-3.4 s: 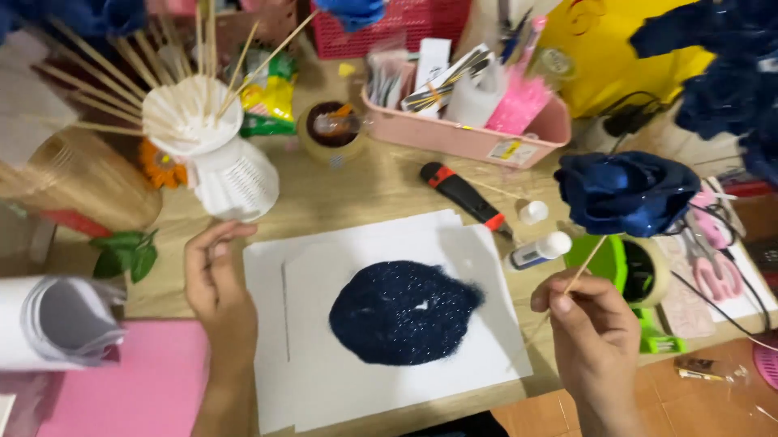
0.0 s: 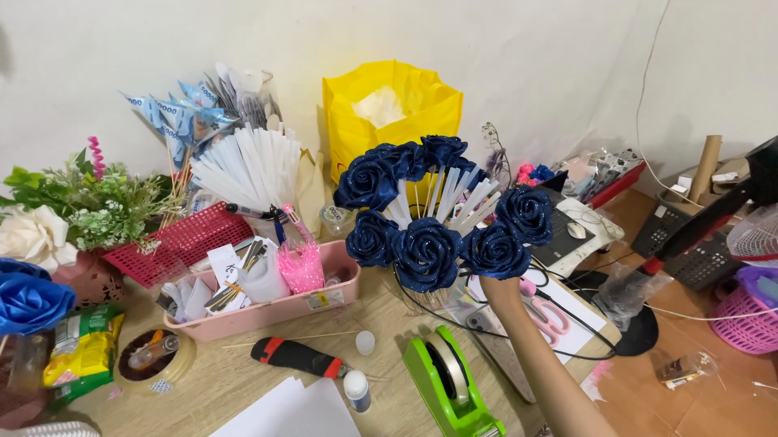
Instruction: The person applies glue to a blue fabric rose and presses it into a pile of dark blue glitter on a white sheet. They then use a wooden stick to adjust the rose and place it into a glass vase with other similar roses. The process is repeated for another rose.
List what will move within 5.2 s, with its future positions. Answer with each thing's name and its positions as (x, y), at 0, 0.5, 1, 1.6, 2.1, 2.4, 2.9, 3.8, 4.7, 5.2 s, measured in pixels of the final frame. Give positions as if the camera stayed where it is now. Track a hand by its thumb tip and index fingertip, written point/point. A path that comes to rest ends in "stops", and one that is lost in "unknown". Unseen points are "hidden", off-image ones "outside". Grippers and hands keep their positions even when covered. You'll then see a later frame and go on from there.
right hand: (487, 245)/(497, 236) (485, 288)/(487, 293) (408, 423)/(423, 433) outside outside outside outside outside (392, 412)/(366, 428) (374, 374)/(354, 392)

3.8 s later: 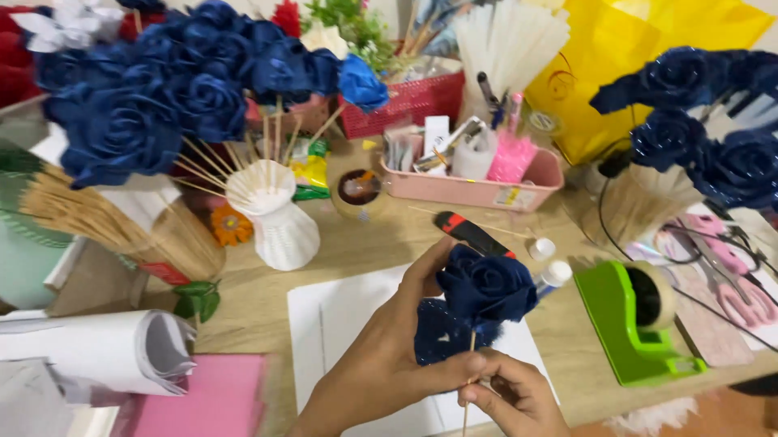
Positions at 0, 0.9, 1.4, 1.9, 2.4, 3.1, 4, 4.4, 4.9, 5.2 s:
dark blue fabric rose on a stick: (485, 289) (491, 394) (497, 403) (490, 400) (487, 406) (489, 406) (484, 396) (488, 408) (491, 411) (482, 411)
white and blue glue stick: (551, 279) (551, 279) (551, 278) (559, 368) (555, 398) (568, 393) (560, 361) (554, 355) (574, 362) (542, 398)
left hand: (477, 361)/(447, 245) outside/(475, 367) outside/(481, 372) (521, 436)/(488, 374) outside/(488, 379) outside/(493, 383) (512, 435)/(485, 381) outside/(491, 393) outside/(491, 388) outside/(493, 387)
right hand: (466, 393)/(467, 384) (567, 310)/(541, 312) (559, 272)/(536, 280) (540, 395)/(539, 347) (531, 422)/(536, 376) (545, 418)/(547, 375) (531, 379)/(550, 344) (527, 372)/(545, 337) (541, 382)/(556, 342) (514, 429)/(521, 382)

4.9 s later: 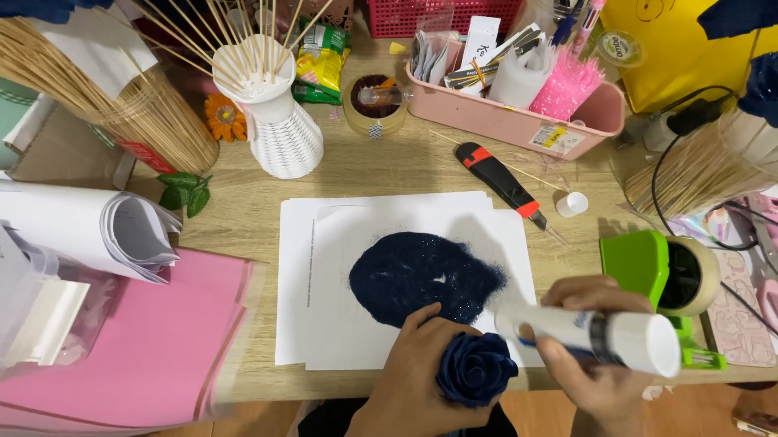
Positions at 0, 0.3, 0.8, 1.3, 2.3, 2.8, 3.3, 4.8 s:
white and blue glue stick: (588, 336) (540, 367) (540, 394) (560, 350) (556, 342) (546, 368) (559, 342) (540, 410)
left hand: (494, 401)/(480, 339) (496, 404)/(482, 339) (499, 423)/(488, 349) (488, 409)/(477, 348) (493, 412)/(484, 343) (497, 401)/(484, 342) (496, 398)/(480, 348) (494, 380)/(482, 332)
right hand: (539, 347)/(570, 309) (496, 389)/(517, 343) (494, 415)/(509, 370) (509, 366)/(532, 324) (509, 358)/(533, 317) (502, 375)/(527, 330) (517, 358)/(543, 319) (511, 408)/(510, 383)

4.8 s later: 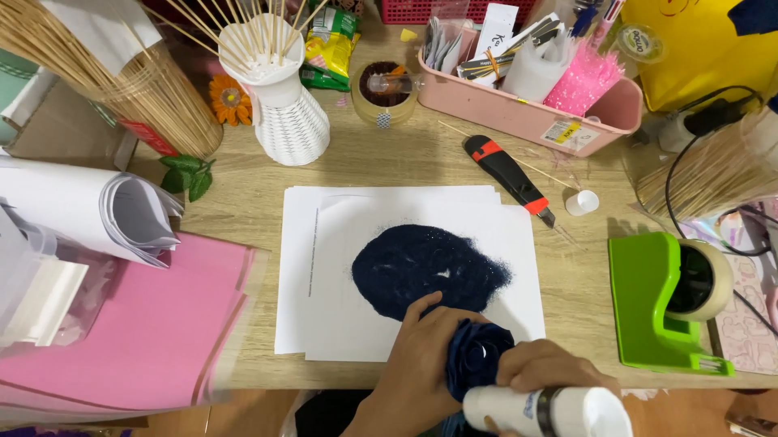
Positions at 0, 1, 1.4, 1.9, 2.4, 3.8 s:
dark blue fabric rose on a stick: (479, 358) (477, 354) (473, 366) (475, 361) (463, 355) (470, 365)
white and blue glue stick: (546, 413) (505, 412) (551, 405) (514, 418) (524, 400) (616, 327)
left hand: (498, 380)/(487, 331) (492, 375)/(487, 334) (500, 394)/(487, 336) (492, 385)/(492, 342) (497, 399)/(488, 345) (490, 392)/(476, 337)
right hand: (515, 409)/(515, 385) (469, 428)/(482, 386) (499, 422)/(522, 377) (500, 426)/(495, 393) (470, 420)/(498, 369) (567, 339)/(596, 302)

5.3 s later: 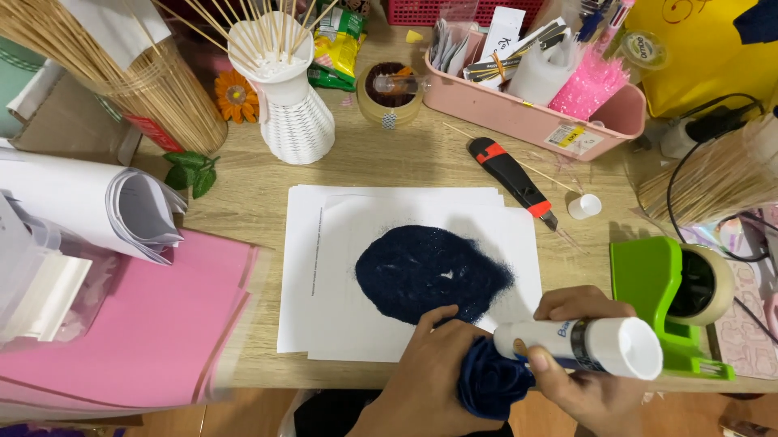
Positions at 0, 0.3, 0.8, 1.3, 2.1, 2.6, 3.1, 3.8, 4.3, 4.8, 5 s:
dark blue fabric rose on a stick: (494, 378) (477, 351) (484, 365) (479, 368) (483, 365) (487, 371) (483, 369) (474, 371) (476, 367) (481, 370) (487, 375)
white and blue glue stick: (579, 345) (530, 384) (581, 382) (580, 373) (561, 353) (568, 354) (570, 357) (541, 382) (544, 387) (556, 389) (563, 361)
left hand: (502, 414)/(496, 344) (512, 401)/(494, 344) (507, 407)/(494, 338) (499, 402)/(491, 340) (502, 403)/(492, 334) (500, 417)/(496, 347) (500, 411)/(490, 354) (506, 415)/(498, 353) (513, 411)/(500, 348) (503, 419)/(499, 348) (505, 417)/(501, 349)
right hand: (531, 351)/(561, 316) (486, 388)/(515, 349) (527, 388)/(554, 350) (530, 382)/(550, 343) (512, 362)/(545, 327) (519, 361)/(549, 325) (521, 364)/(550, 328) (498, 394)/(524, 353) (499, 401)/(522, 358) (512, 398)/(537, 360) (514, 376)/(538, 336)

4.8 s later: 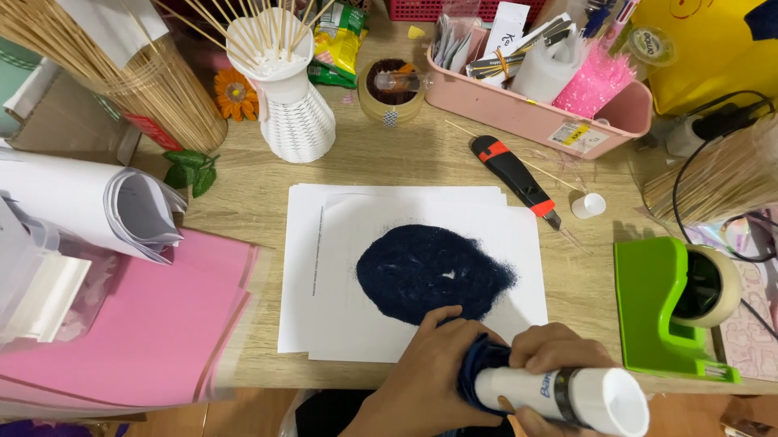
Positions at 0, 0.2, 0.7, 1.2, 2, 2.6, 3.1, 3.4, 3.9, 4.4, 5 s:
dark blue fabric rose on a stick: (484, 371) (489, 376) (480, 370) (491, 373) (477, 388) (472, 365) (428, 351) (395, 324) (340, 291) (378, 280) (410, 275)
white and blue glue stick: (560, 395) (567, 365) (590, 377) (588, 382) (539, 379) (605, 381) (594, 264) (628, 251) (611, 254) stops
left hand: (506, 422)/(501, 350) (508, 419)/(503, 351) (495, 417)/(490, 348) (502, 410)/(500, 341) (504, 406)/(493, 351) (487, 402)/(475, 334) (462, 398)/(432, 307) (428, 361)/(397, 293) (345, 304)/(375, 290) (357, 327)/(406, 248) (199, 296)/(200, 277)
right hand: (515, 401)/(541, 363) (517, 379)/(541, 339) (546, 395)/(560, 354) (535, 388)/(560, 351) (489, 395)/(519, 348) (557, 390)/(580, 350) (607, 298)/(612, 250) (587, 265)/(592, 256) (545, 267)/(535, 236) (511, 334)/(493, 331) (477, 264)/(463, 272)

